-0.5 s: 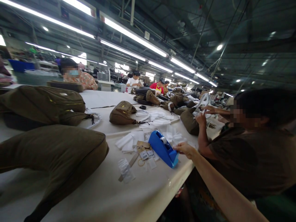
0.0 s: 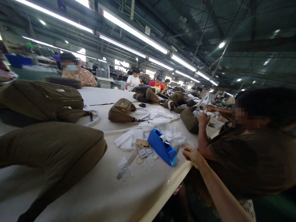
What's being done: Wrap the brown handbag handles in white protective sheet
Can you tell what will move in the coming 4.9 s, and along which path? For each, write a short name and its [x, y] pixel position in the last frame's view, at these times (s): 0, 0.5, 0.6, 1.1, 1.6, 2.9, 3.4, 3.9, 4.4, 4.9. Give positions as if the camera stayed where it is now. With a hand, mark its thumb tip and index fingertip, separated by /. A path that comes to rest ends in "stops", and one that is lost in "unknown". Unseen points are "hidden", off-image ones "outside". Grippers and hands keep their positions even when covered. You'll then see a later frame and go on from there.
brown handbag with white-wrapped handle: hidden [66, 146] [71, 146] [75, 144] [77, 143] [65, 145] [79, 148] stops
piece of clear tape: [180, 150] [169, 168] [136, 204] outside outside hidden hidden hidden hidden hidden
right hand: [182, 150]/[184, 153] [169, 172]/[170, 169] [139, 204]/[140, 200] outside outside unknown

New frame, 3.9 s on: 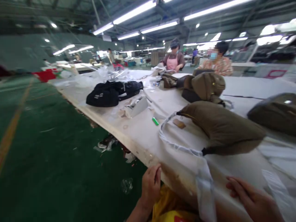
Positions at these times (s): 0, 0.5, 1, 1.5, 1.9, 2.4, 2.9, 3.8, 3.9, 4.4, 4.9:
left hand: [159, 171]/[162, 166] [187, 154]/[193, 143] [194, 157]/[194, 152] [194, 153]/[200, 147] [205, 156]/[208, 145] [212, 157]/[212, 146] [217, 156]/[212, 157] [217, 162]/[209, 151] [218, 163]/[209, 153] [210, 164]/[204, 151] [217, 165]/[210, 150]
right hand: [234, 184]/[230, 180] [233, 168]/[225, 167] [205, 157]/[203, 159] [204, 159]/[202, 155] [215, 160]/[216, 156] [220, 160]/[221, 155] [220, 163]/[219, 158] [216, 162]/[215, 160] [217, 163]/[215, 161] [213, 159]/[211, 159] [220, 161]/[215, 157]

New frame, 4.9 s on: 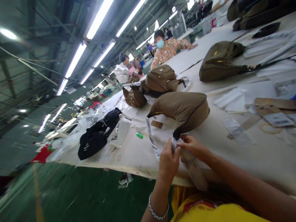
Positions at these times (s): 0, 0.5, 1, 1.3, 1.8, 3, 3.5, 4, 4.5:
brown handbag with white-wrapped handle: [184, 110] [181, 109] [178, 107] [166, 122] [169, 117] [164, 121] [163, 121] [161, 122] [161, 120]
left hand: [177, 148]/[171, 138] [149, 133]/[144, 126] [138, 101]/[141, 102] [125, 86]/[131, 94] unknown
right hand: [176, 144]/[176, 141] [184, 136]/[184, 137] [200, 116]/[197, 117] [215, 106]/[209, 107] [203, 86]/[208, 83] [205, 85]/[209, 88] [210, 77]/[207, 75] [212, 75]/[210, 82] [204, 86]/[204, 88]

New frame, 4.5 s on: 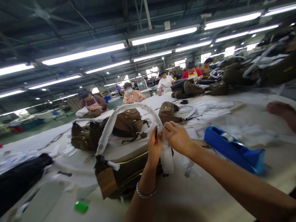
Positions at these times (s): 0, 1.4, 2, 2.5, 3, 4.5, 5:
brown handbag with white-wrapped handle: [127, 170] [129, 161] [127, 168] [126, 169] [126, 169] [121, 173] [124, 174]
small white protective sheet strip: hidden [176, 127] [162, 123] [157, 126] [155, 128] [156, 132] [157, 132]
left hand: [160, 133]/[158, 126] [160, 133]/[158, 127] [160, 135]/[157, 128] [160, 135]/[156, 125] [161, 135]/[145, 123] [159, 138]/[156, 131] [162, 139]/[160, 132]
right hand: [163, 134]/[163, 135] [181, 128]/[180, 129] [164, 124]/[164, 127] [162, 128]/[157, 129] [161, 130]/[159, 130] [168, 142]/[161, 137] [164, 137]/[160, 133]

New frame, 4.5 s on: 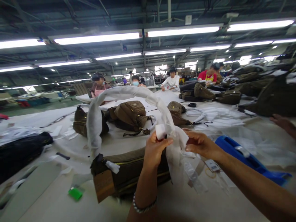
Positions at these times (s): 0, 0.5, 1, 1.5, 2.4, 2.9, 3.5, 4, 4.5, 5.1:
brown handbag with white-wrapped handle: [127, 173] [130, 173] [128, 172] [129, 172] [128, 175] [128, 169] [126, 181] [130, 190] [131, 190] [131, 186]
small white protective sheet strip: [171, 133] [171, 132] [174, 134] [175, 134] [174, 133] [172, 130] [174, 141] [176, 146] [179, 149] [177, 147]
left hand: [173, 140]/[170, 131] [175, 141]/[173, 133] [174, 139]/[170, 132] [176, 138]/[172, 133] [175, 139]/[173, 140] [169, 140]/[167, 138] [170, 143]/[172, 145] [174, 152]/[178, 151] [180, 157]/[182, 153] [183, 161]/[183, 150]
right hand: [186, 148]/[176, 139] [181, 140]/[174, 134] [184, 152]/[181, 144] [189, 143]/[201, 151] [181, 136]/[182, 143] [182, 136]/[181, 133] [174, 137]/[178, 146] [177, 142]/[182, 154] [177, 147]/[183, 157] [176, 144]/[181, 153]

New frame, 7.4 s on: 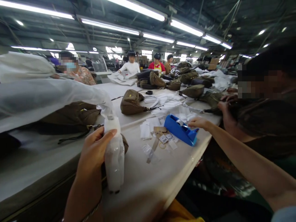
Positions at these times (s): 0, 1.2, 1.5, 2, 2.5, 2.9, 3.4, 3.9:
brown handbag with white-wrapped handle: [51, 182] outside outside outside outside outside outside [32, 196]
small white protective sheet strip: [111, 126] [110, 127] [112, 127] [110, 125] [111, 126] [112, 125] [102, 126] [100, 128]
piece of clear tape: [186, 125] [186, 144] [123, 135] [114, 126] [113, 127] [116, 125] hidden hidden
left hand: [117, 131]/[117, 130] [114, 130]/[113, 133] [115, 132]/[116, 133] [114, 130]/[114, 133] [115, 129]/[110, 137] [115, 130]/[111, 137] [101, 132]/[108, 125] [99, 131]/[104, 122]
right hand: [187, 125]/[191, 127] [190, 145]/[190, 147] [123, 136]/[128, 140] [116, 126]/[120, 130] [115, 127]/[118, 129] [114, 124]/[125, 128] [108, 128]/[104, 124] [103, 128]/[95, 121]

